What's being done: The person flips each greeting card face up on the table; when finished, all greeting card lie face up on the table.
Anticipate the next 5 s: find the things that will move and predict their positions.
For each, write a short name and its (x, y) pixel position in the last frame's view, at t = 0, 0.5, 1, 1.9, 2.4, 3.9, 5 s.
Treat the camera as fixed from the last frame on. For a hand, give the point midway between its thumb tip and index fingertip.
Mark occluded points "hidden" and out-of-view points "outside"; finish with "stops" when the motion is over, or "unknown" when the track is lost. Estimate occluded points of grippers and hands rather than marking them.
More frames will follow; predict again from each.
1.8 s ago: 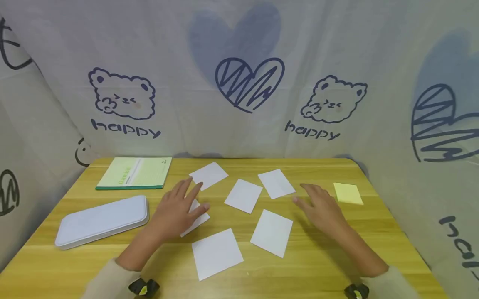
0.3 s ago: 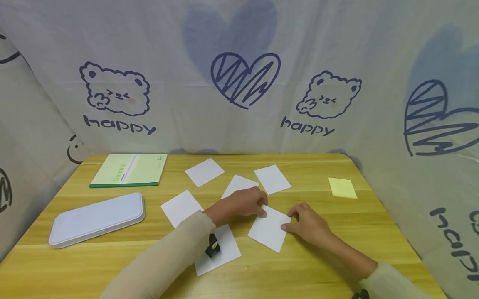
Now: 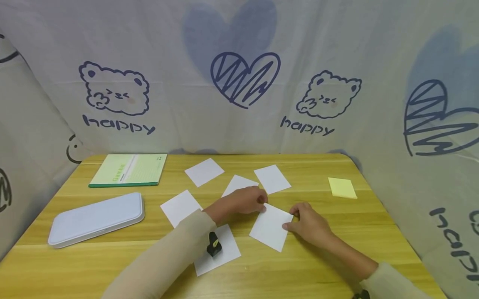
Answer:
plum blossom greeting card: (271, 228) (273, 220) (265, 215) (258, 213) (264, 199) (299, 208) (296, 203)
left hand: (263, 203) (261, 194) (251, 189) (244, 186) (242, 183) (272, 195) (269, 179)
right hand: (283, 216) (284, 204) (276, 194) (270, 194) (279, 185) (299, 192) (292, 177)

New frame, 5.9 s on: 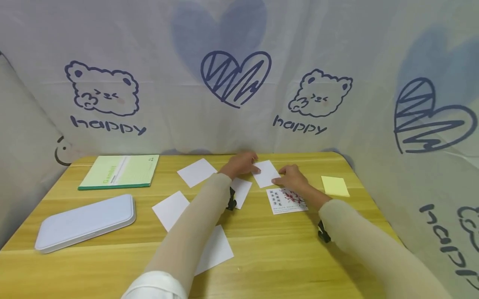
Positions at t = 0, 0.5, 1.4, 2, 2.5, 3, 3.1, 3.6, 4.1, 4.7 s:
pink carnation greeting card: (266, 174) (265, 174) (265, 165) (256, 177) (240, 197) (239, 189) (243, 187) (247, 182) (245, 193) (273, 221)
left hand: (256, 166) (254, 164) (254, 154) (243, 163) (230, 180) (226, 182) (226, 181) (225, 180) (226, 182) (251, 205)
right hand: (273, 175) (273, 175) (276, 166) (266, 178) (256, 199) (260, 187) (263, 183) (269, 176) (264, 177) (281, 197)

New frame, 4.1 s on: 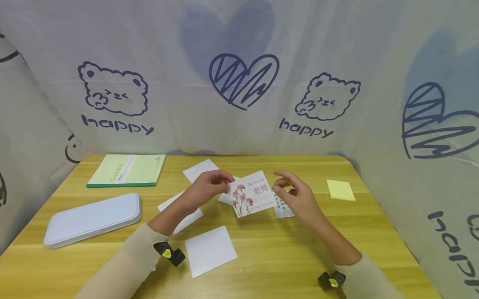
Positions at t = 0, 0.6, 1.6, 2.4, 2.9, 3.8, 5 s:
pink carnation greeting card: (251, 194) (279, 223) (307, 237) (305, 235) (299, 237) stops
pink carnation greeting card: (226, 198) (226, 198) (226, 198) (226, 198) (226, 198) (235, 193) (239, 195)
left hand: (232, 183) (256, 206) (283, 219) (281, 216) (256, 193) (231, 176) (237, 175)
right hand: (270, 179) (286, 199) (311, 217) (309, 216) (300, 190) (248, 181) (252, 180)

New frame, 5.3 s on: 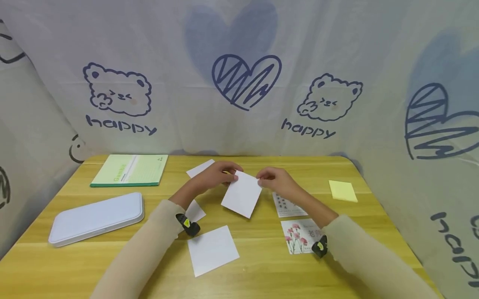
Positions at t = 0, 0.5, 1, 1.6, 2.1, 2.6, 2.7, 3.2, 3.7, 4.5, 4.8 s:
pink carnation greeting card: (242, 194) (235, 211) (233, 221) (238, 210) (246, 197) (241, 211) (245, 220) (247, 193) (242, 194) (251, 197) (254, 204)
left hand: (239, 173) (232, 185) (232, 194) (232, 186) (228, 181) (234, 191) (239, 194) (231, 181) (227, 182) (233, 186) (237, 190)
right hand: (254, 178) (254, 197) (250, 208) (256, 194) (264, 184) (250, 189) (247, 193) (264, 180) (259, 178) (260, 182) (261, 189)

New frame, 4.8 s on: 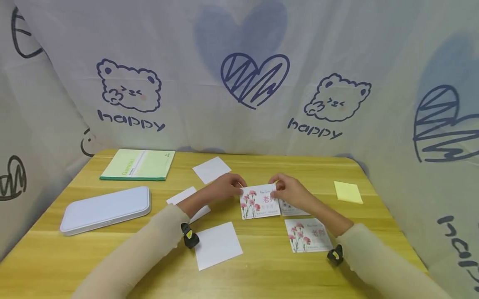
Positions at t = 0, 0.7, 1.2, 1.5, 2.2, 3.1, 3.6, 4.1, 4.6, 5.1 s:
sunflower greeting card: (218, 245) (218, 245) (218, 245) (218, 245) (217, 246) (232, 224) (245, 216) (242, 220) (244, 214) (250, 196)
left hand: (242, 187) (244, 192) (225, 200) (205, 222) (199, 231) (216, 205) (229, 196) (228, 198) (235, 199) (233, 192)
right hand: (266, 187) (266, 193) (254, 202) (233, 221) (227, 227) (250, 198) (263, 193) (261, 204) (264, 197) (271, 185)

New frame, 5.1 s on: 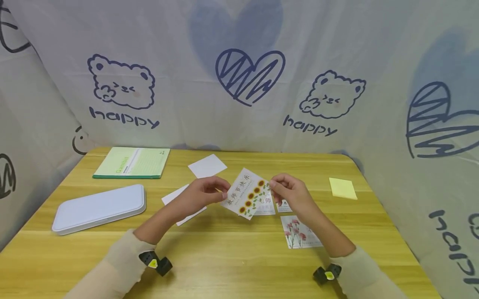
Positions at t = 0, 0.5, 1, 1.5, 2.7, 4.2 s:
sunflower greeting card: (246, 194) (251, 210) (257, 232) (262, 236) stops
left hand: (229, 190) (235, 197) (242, 214) (243, 219) (210, 181) (197, 168)
right hand: (267, 183) (258, 187) (269, 209) (273, 216) (252, 183) (220, 165)

